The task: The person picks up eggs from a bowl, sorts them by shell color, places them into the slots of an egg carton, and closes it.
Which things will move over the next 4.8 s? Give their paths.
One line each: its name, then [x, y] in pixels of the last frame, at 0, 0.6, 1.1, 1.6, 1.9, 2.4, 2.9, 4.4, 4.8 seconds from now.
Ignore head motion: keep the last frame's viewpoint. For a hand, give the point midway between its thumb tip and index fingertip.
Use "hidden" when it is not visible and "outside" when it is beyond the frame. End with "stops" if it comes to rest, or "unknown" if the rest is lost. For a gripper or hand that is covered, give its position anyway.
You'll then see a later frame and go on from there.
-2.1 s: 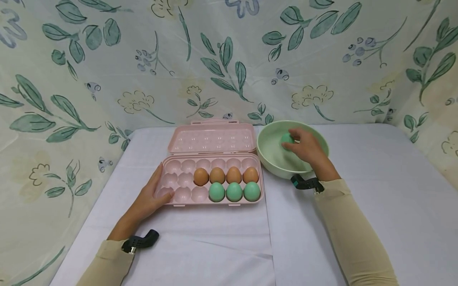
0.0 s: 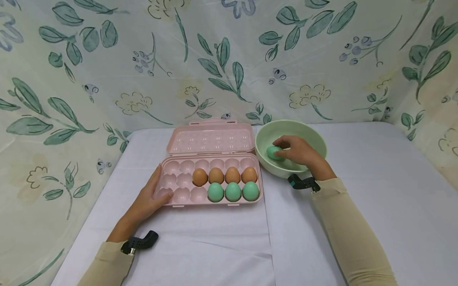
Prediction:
green egg: [274, 153] [274, 157] [273, 157] [274, 157] [274, 156] [274, 154] [275, 152] [278, 144] [279, 141]
right hand: [278, 150] [276, 154] [276, 154] [276, 154] [277, 153] [277, 152] [278, 150] [280, 141] [280, 139]

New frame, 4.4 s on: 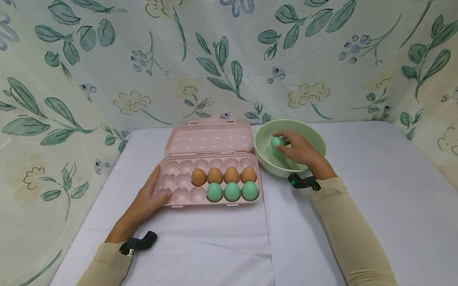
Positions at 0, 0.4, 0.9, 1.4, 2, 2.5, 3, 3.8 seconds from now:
green egg: [278, 144] [278, 141] [274, 138] [267, 136] [253, 142] [240, 149] [229, 155] [206, 165]
right hand: [279, 141] [280, 138] [276, 134] [268, 133] [255, 140] [242, 147] [231, 153] [206, 163]

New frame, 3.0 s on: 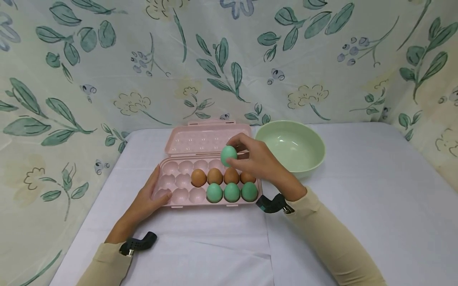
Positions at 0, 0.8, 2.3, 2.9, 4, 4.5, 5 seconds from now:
green egg: [229, 156] [206, 166] [195, 185] [196, 189] stops
right hand: [231, 154] [206, 164] [194, 185] [195, 189] [198, 190] [198, 189] [198, 185]

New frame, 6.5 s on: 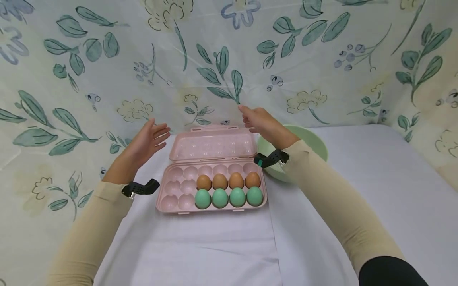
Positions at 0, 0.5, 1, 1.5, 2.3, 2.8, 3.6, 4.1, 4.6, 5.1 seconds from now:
pink egg carton lid: [213, 145] [213, 145] [213, 145] [213, 145] [211, 139] [211, 135] [209, 130] [207, 130] [206, 133] [206, 140]
left hand: [164, 121] [166, 120] [171, 129] [174, 132] [168, 125] [163, 118] [156, 109] [155, 111] [155, 116] [151, 128]
right hand: [245, 111] [251, 110] [253, 114] [251, 118] [251, 113] [250, 109] [260, 101] [259, 103] [257, 110] [259, 119]

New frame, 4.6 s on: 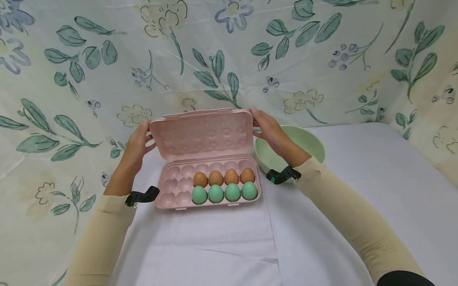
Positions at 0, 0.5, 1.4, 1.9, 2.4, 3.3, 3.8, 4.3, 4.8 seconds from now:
pink egg carton lid: [203, 135] [202, 142] [203, 165] [205, 174] [207, 179] stops
left hand: [153, 120] [149, 131] [152, 169] [165, 185] [178, 195] [186, 202] stops
right hand: [253, 111] [255, 120] [252, 158] [241, 178] [239, 193] [237, 199] stops

